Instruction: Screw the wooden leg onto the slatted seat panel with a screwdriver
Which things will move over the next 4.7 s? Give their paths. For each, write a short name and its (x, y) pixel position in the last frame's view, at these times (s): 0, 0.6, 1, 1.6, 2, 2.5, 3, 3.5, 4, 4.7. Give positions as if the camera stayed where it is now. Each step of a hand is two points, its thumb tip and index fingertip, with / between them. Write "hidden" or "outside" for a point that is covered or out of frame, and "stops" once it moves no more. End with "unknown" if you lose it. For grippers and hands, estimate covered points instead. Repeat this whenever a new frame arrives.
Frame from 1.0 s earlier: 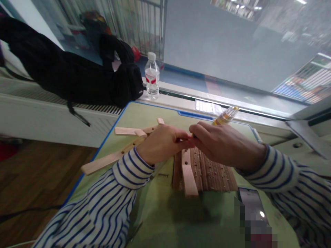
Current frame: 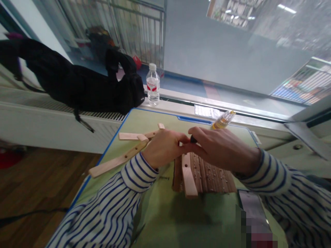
right hand: (189, 147)/(194, 143) (195, 143)/(195, 143) (193, 143)/(196, 143) (193, 145)/(198, 141) (198, 145)/(198, 144) (195, 143)/(199, 144) (191, 143)/(198, 143) (194, 145)/(196, 142) (198, 141)/(199, 146) (192, 141)/(197, 144)

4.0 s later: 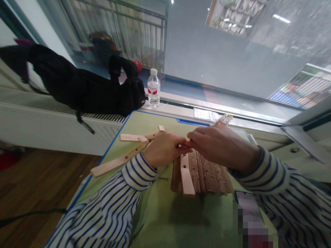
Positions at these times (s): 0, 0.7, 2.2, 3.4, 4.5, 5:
right hand: (195, 142)/(197, 147) (190, 142)/(195, 145) (188, 142)/(192, 144) (191, 143)/(193, 144) (192, 146)/(194, 144) (189, 147)/(194, 146)

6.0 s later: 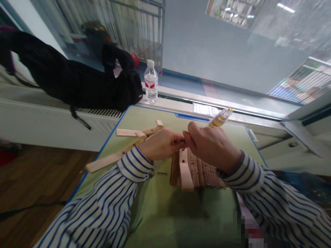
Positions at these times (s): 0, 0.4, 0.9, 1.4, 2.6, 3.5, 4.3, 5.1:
yellow and black screwdriver: hidden hidden (216, 138) (243, 198) (210, 206) (209, 206) hidden (209, 213)
metal screw: (137, 226) (137, 226) (137, 226) (137, 226) (140, 226) (145, 220) (198, 234) (223, 168)
left hand: (188, 144)/(184, 150) (184, 147)/(182, 150) (184, 148)/(184, 145) (181, 184)/(178, 171) outside/(138, 245) outside/(146, 244) outside (163, 161)/(161, 160)
right hand: (186, 134)/(192, 136) (186, 136)/(192, 137) (232, 142)/(228, 141) (277, 239)/(264, 216) (224, 240)/(221, 218) (223, 245)/(221, 222) outside (237, 184)/(229, 173)

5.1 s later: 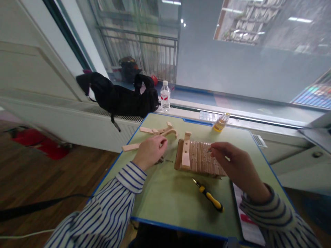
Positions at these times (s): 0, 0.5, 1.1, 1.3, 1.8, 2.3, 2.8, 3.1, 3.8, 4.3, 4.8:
metal screw: (209, 149) (195, 148) (184, 146) (183, 147) hidden hidden hidden hidden hidden hidden hidden
left hand: (168, 143)/(168, 145) (175, 156)/(179, 149) (178, 153)/(184, 153) (177, 154)/(184, 153) (177, 153)/(185, 153) (178, 156)/(185, 151) (179, 155)/(184, 152) stops
right hand: (213, 153)/(210, 149) (195, 142)/(191, 141) (186, 145)/(184, 145) (185, 146)/(182, 146) (184, 150)/(181, 149) stops

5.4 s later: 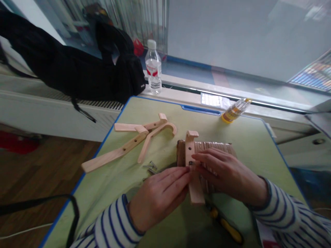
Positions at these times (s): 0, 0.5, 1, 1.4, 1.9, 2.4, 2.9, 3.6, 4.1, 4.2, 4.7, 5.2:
yellow and black screwdriver: (221, 220) (221, 220) (221, 215) (218, 212) (216, 212) (284, 236) (304, 164) (232, 148) (212, 149) (211, 150) (208, 150) (208, 150)
left hand: (185, 188)/(194, 176) (175, 176)/(181, 165) (176, 202)/(177, 180) (178, 205)/(177, 183) (197, 144)/(192, 133) (189, 161)/(186, 157) (191, 153)/(191, 155) (192, 173)/(192, 162) (192, 173)/(194, 164) (191, 173)/(195, 165) (189, 172)/(195, 165) (188, 171)/(194, 164)
right hand: (200, 171)/(192, 161) (247, 236)/(240, 219) outside outside outside outside outside (251, 177)/(248, 159) (217, 168)/(222, 161) (216, 169)/(220, 162) (209, 168)/(215, 162) (208, 169)/(213, 162)

